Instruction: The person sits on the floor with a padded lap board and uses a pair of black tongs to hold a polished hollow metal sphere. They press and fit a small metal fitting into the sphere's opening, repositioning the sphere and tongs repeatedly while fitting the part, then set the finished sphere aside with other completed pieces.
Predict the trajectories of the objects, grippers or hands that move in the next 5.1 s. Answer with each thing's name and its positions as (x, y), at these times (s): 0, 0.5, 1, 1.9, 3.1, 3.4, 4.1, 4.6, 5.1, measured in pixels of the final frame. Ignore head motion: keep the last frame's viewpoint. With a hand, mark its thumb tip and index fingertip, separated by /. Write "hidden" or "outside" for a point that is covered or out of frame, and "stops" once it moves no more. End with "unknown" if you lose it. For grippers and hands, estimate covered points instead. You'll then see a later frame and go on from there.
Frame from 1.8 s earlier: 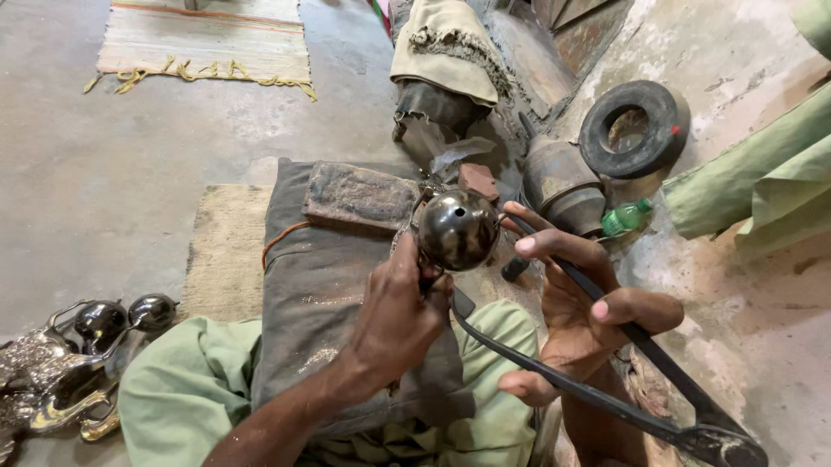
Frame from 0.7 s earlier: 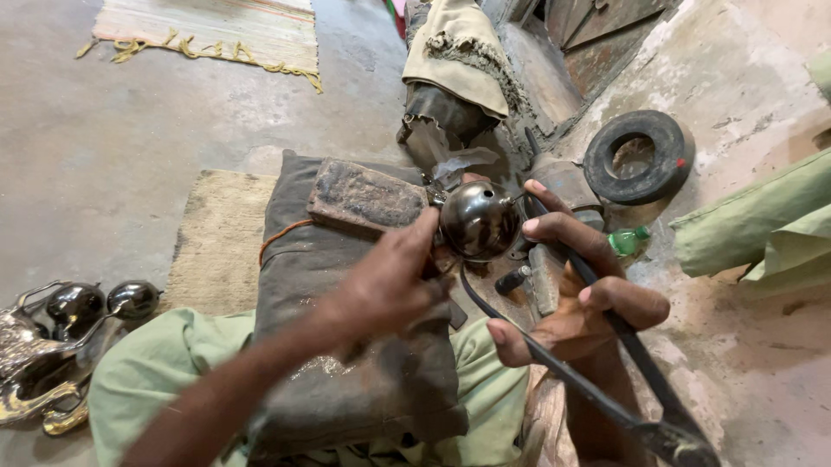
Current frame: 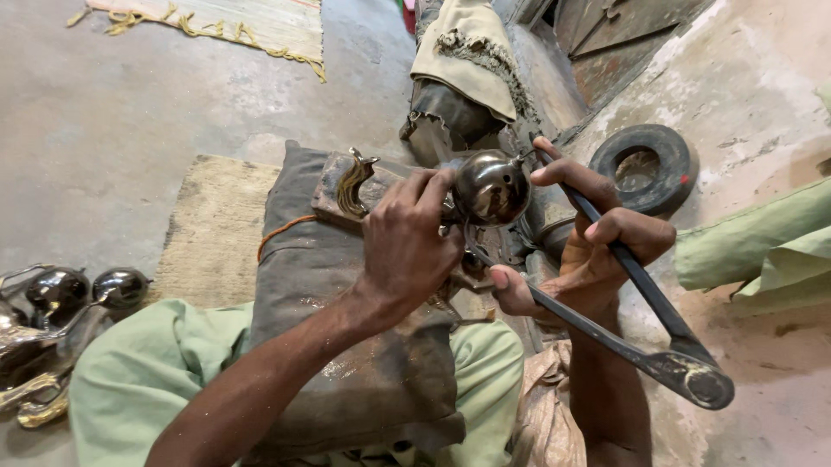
black metal tongs (calipers): (630, 298) (647, 308) (637, 230) (772, 256) (638, 353) (573, 323) (587, 339) (615, 362) (668, 398)
metal horse figurine with polished sphere: (448, 208) (436, 249) (437, 219) (494, 229) (470, 230) stops
metal horse figurine with polished sphere: (19, 311) (19, 311) (19, 311) (19, 311) (19, 311) (19, 311) (12, 291) hidden (467, 293)
left hand: (451, 224)/(446, 179) (440, 249)/(460, 237) (511, 240)/(454, 189) (562, 219)/(549, 197) (358, 185)/(377, 165) (98, 278)/(111, 247) (70, 286)/(27, 253) (230, 203)/(197, 163) (440, 292)/(437, 240)
right hand: (496, 265)/(600, 224) (498, 297)/(600, 228) (501, 239)/(591, 167) (671, 253)/(767, 190) (601, 353)/(623, 326) (552, 324)/(572, 297) (540, 353)/(569, 313) (535, 390)/(597, 313) (542, 402)/(659, 328)

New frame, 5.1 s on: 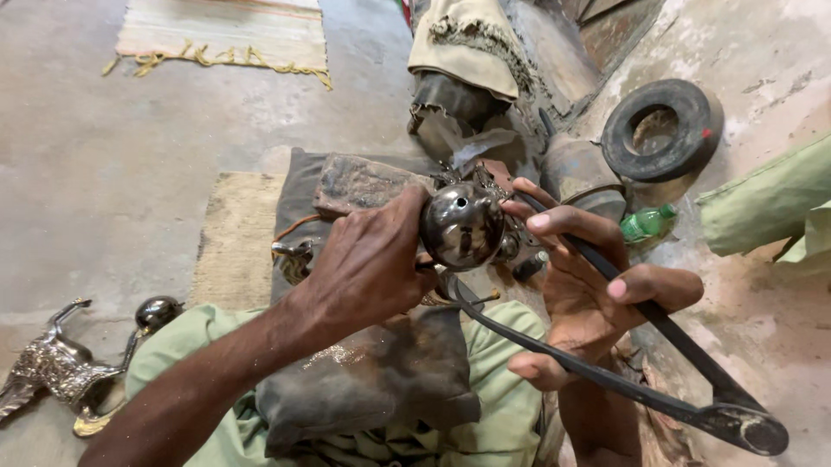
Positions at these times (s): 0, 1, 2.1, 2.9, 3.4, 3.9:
black metal tongs (calipers): (636, 344) (591, 317) (597, 306) (611, 275) (601, 284) (647, 218)
metal horse figurine with polished sphere: (409, 253) (375, 240) (390, 246) (398, 241) (364, 260) (239, 176)
left hand: (428, 268)/(417, 216) (430, 259)/(414, 207) (433, 237)/(466, 194) (455, 251)/(423, 167) (388, 241)/(418, 239) (307, 185)/(322, 145)
right hand: (505, 361)/(623, 270) (468, 324)/(581, 245) (464, 291)/(563, 236) (480, 280)/(575, 211) (465, 306)/(548, 217) (607, 275)/(690, 173)

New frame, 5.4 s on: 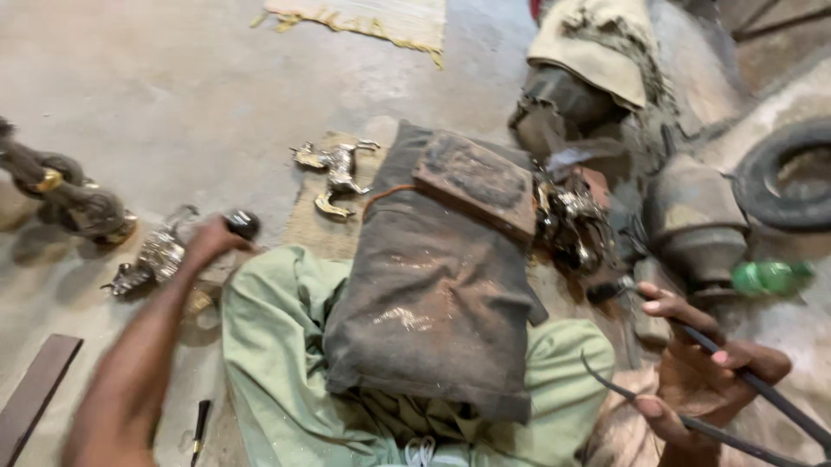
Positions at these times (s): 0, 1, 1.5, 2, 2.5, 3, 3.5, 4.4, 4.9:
black metal tongs (calipers): (727, 389) (776, 381) (773, 367) (757, 381) (793, 349) outside outside (755, 280) (697, 257)
metal horse figurine with polished sphere: (171, 257) (518, 288) (512, 274) (533, 261) (526, 280) (528, 274) (524, 262) (522, 256) (457, 261)
left hand: (260, 248)/(235, 219) (553, 277)/(554, 205) (557, 277)/(550, 210) (533, 277)/(543, 183) (495, 232)/(517, 199) (525, 239)/(558, 225) (546, 260)/(588, 248) (575, 273)/(537, 229) (452, 231)/(490, 231)
right hand: (640, 391)/(718, 357) (613, 380)/(762, 305) (600, 353)/(746, 284) (571, 328)/(727, 284) (602, 317)/(759, 258) (639, 298)/(769, 221) (646, 277)/(757, 198) (577, 265)/(698, 192) (542, 276)/(632, 183)

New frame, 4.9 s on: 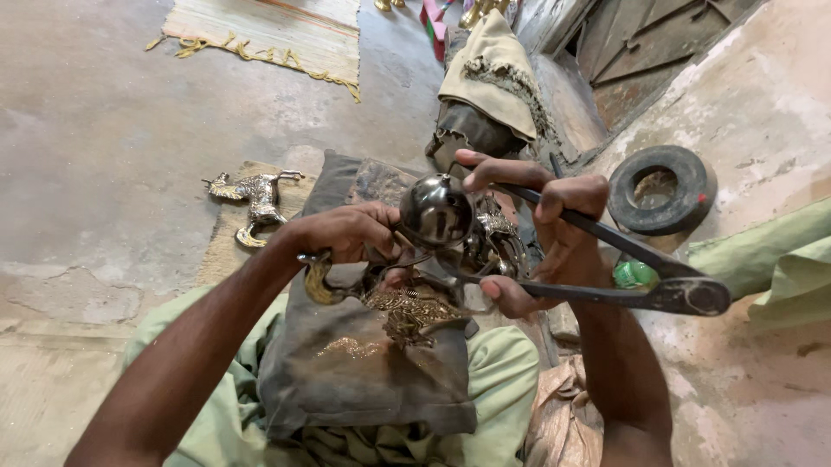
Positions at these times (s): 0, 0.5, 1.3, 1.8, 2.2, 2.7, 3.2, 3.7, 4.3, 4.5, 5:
black metal tongs (calipers): (597, 257) (594, 213) (707, 241) (713, 260) (721, 268) (730, 269) (731, 267) (741, 279) (734, 318) (744, 324) (706, 276)
metal horse figurine with polished sphere: (409, 279) (428, 260) (449, 262) (472, 272) (467, 277) (468, 277) (467, 277) (472, 277) (481, 300) (467, 301) (459, 289)
left hand: (392, 255)/(427, 252) (438, 263)/(448, 216) (563, 295)/(540, 234) (562, 290)/(520, 193) (565, 299)/(523, 200) (563, 293)/(524, 202) (562, 294)/(524, 204) (563, 292)/(524, 209) (515, 281)/(541, 254) (519, 293)/(539, 287) (522, 326)/(466, 230)
right hand: (485, 284)/(546, 203) (484, 242)/(543, 166) (602, 263)/(662, 198) (615, 278)/(688, 216) (617, 288)/(704, 222) (621, 285)/(702, 223) (618, 281)/(699, 221) (614, 279)/(704, 229) (619, 329)/(712, 265) (611, 335)/(709, 270) (577, 275)/(672, 225)

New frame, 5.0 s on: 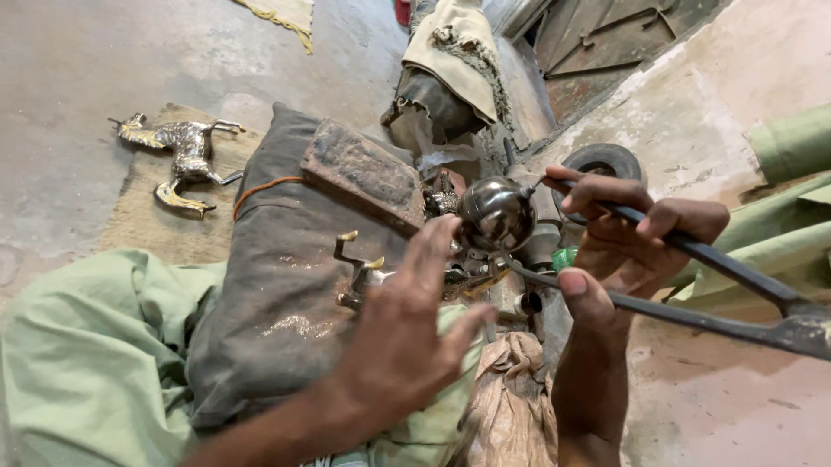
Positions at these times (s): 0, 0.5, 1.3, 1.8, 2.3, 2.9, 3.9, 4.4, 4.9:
black metal tongs (calipers): (688, 275) (696, 287) (700, 337) (665, 257) (681, 299) (566, 232) (549, 296) (542, 318) (555, 338)
metal horse figurine with polished sphere: (188, 154) (188, 154) (188, 154) (188, 154) (188, 154) (188, 154) (188, 154) (190, 146) (137, 65)
metal horse figurine with polished sphere: (435, 270) (428, 278) (425, 313) (422, 269) (422, 296) (395, 294) outside outside outside
left hand: (495, 310)/(447, 210) (505, 263)/(463, 201) (389, 234)/(425, 210) (459, 225)/(410, 175) (429, 271)/(455, 256) (460, 247)/(415, 162) (83, 218)/(53, 192) (230, 199)/(240, 184) (150, 71)/(110, 39)
right hand: (570, 265)/(657, 224) (564, 274)/(651, 227) (532, 338)/(632, 258) (516, 269)/(596, 189) (540, 315)/(623, 230) (527, 252)/(560, 190) (517, 303)/(523, 287) (507, 325)/(518, 297) (518, 339)/(532, 314)

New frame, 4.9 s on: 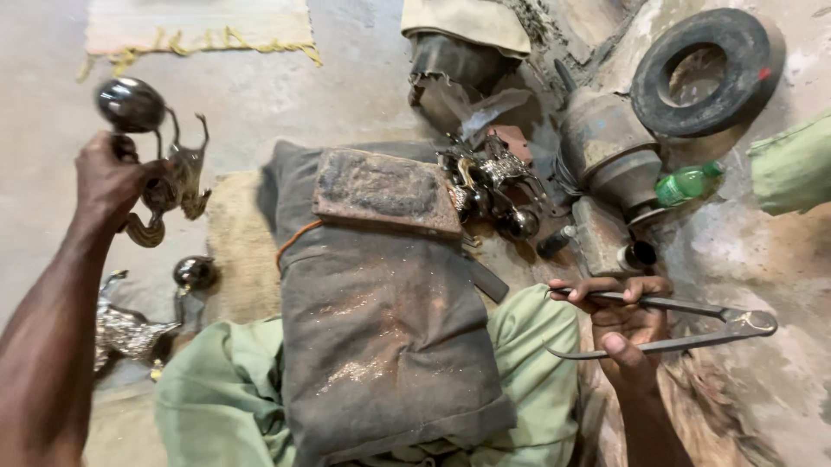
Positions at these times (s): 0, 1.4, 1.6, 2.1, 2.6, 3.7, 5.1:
black metal tongs (calipers): (662, 322) (763, 412) (762, 410) (732, 431) (758, 433) (709, 341) (708, 447)
metal horse figurine with polished sphere: (158, 169) (423, 325) (419, 328) (429, 301) (411, 313) (413, 274) (413, 325)
left hand: (180, 161)/(142, 150) (448, 308)/(435, 282) (447, 308)/(436, 286) (429, 316)/(408, 267) (387, 246)/(419, 197) (507, 282)/(422, 211) (498, 299)/(482, 241)
right hand: (607, 334)/(624, 293) (579, 421)/(693, 310) (572, 425)/(692, 311) (520, 404)/(664, 318) (528, 400)/(668, 309) (515, 308)/(647, 242) (524, 379)/(695, 329)

